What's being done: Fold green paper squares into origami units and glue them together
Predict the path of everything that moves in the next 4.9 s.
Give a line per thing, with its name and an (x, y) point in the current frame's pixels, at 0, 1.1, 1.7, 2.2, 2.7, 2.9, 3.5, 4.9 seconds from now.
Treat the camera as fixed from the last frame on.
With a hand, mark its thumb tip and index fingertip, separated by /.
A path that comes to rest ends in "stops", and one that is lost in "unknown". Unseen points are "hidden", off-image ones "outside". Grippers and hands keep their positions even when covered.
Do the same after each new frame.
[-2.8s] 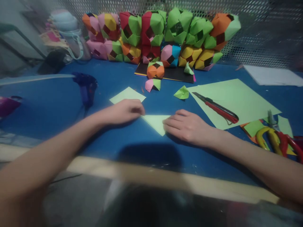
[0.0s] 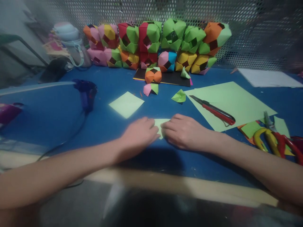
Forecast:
light green paper square: (160, 127) (162, 126) (158, 132) (161, 126) (161, 129) (161, 129) (160, 108) (154, 124)
left hand: (159, 135)/(151, 134) (157, 135)/(152, 133) (154, 127)/(146, 126) (150, 124)/(150, 117) (147, 131)/(158, 124) (146, 126)/(153, 125) (148, 118)/(144, 119) (139, 113)/(141, 114)
right hand: (164, 135)/(166, 134) (177, 126)/(172, 127) (164, 132)/(154, 121) (174, 119)/(174, 121) (171, 120)/(165, 118) (169, 119)/(166, 120) (165, 104)/(161, 99) (164, 121)/(158, 122)

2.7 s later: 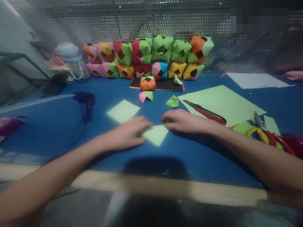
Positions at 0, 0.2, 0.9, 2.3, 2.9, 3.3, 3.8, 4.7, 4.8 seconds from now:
light green paper square: (157, 134) (157, 133) (154, 114) (150, 129) (148, 129) (147, 130) (149, 129) stops
left hand: (143, 137)/(153, 129) (142, 132)/(149, 130) (143, 124)/(140, 125) (135, 119)/(138, 120) stops
right hand: (166, 124)/(161, 123) (164, 124)/(162, 125) (158, 110)/(155, 105) (159, 126)/(153, 127) (156, 134)/(152, 135) (157, 136)/(151, 135) (160, 129)/(149, 128) (160, 129)/(153, 131) (159, 130)/(154, 131)

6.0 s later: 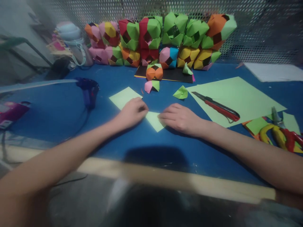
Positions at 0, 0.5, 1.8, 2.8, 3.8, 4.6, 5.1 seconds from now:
light green paper square: (156, 120) (156, 120) (160, 119) (159, 120) (161, 103) (158, 110) (159, 115)
left hand: (144, 110)/(146, 114) (140, 109)/(144, 111) (154, 122)/(149, 121) (153, 122)/(144, 119) (149, 113)/(144, 115) (150, 110)/(148, 106) (146, 114)/(151, 111)

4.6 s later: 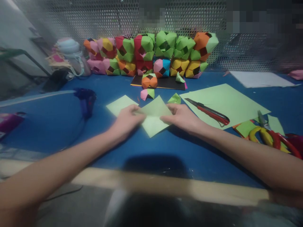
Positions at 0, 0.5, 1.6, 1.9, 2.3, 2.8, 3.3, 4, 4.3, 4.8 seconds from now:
light green paper square: (154, 117) (155, 121) (155, 118) (153, 118) (152, 119) (154, 122) (157, 128) (155, 129) (156, 131) (154, 133)
left hand: (147, 117)/(144, 113) (143, 121)/(147, 118) (147, 118)/(147, 118) (150, 118)/(150, 111) (150, 118)/(152, 110) (148, 116)/(153, 113) (155, 120)/(154, 127) (154, 120)/(151, 126) (154, 123)/(148, 129) (152, 125)/(154, 129)
right hand: (163, 119)/(158, 115) (164, 122)/(155, 115) (162, 114)/(160, 106) (161, 114)/(161, 105) (160, 115)/(160, 108) (160, 112)/(161, 112) (158, 116)/(161, 118) (158, 119)/(158, 121) (156, 121)/(157, 122) (160, 123)/(154, 126)

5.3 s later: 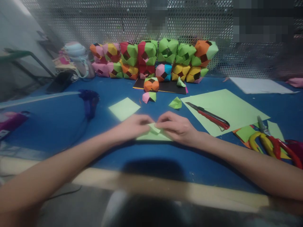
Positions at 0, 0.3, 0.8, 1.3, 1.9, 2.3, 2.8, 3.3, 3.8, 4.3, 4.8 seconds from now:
left hand: (151, 129)/(156, 129) (157, 124)/(156, 128) (156, 124)/(158, 128) (156, 123)/(156, 127) (155, 126)/(154, 128) (155, 124)/(151, 128) (155, 124)/(152, 128) (154, 125)/(156, 127) (152, 125)/(156, 125) (154, 127)/(153, 131) (156, 129)/(150, 131)
right hand: (162, 128)/(154, 129) (163, 127)/(154, 129) (163, 126)/(157, 128) (162, 126)/(161, 129) (162, 127)/(156, 129) (164, 125)/(153, 126) (159, 124)/(155, 128) (160, 124)/(157, 129) stops

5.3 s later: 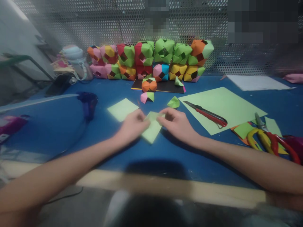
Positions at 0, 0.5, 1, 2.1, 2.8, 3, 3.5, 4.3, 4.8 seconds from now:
light green paper square: (152, 127) (154, 135) (155, 127) (154, 130) (154, 131) (154, 131) (155, 131) (155, 129) (157, 136)
left hand: (150, 122)/(144, 123) (153, 127)/(151, 130) (150, 123)/(144, 124) (153, 124)/(146, 125) (151, 125)/(145, 126) (151, 125)/(145, 125) (152, 124)/(147, 125) (149, 124)/(147, 125) (150, 129)/(149, 130)
right hand: (158, 119)/(159, 119) (156, 121)/(154, 125) (159, 120)/(162, 121) (159, 124)/(157, 127) (162, 124)/(161, 127) (160, 124)/(159, 128) (158, 123)/(156, 124) (157, 122)/(156, 125) (154, 126)/(154, 130)

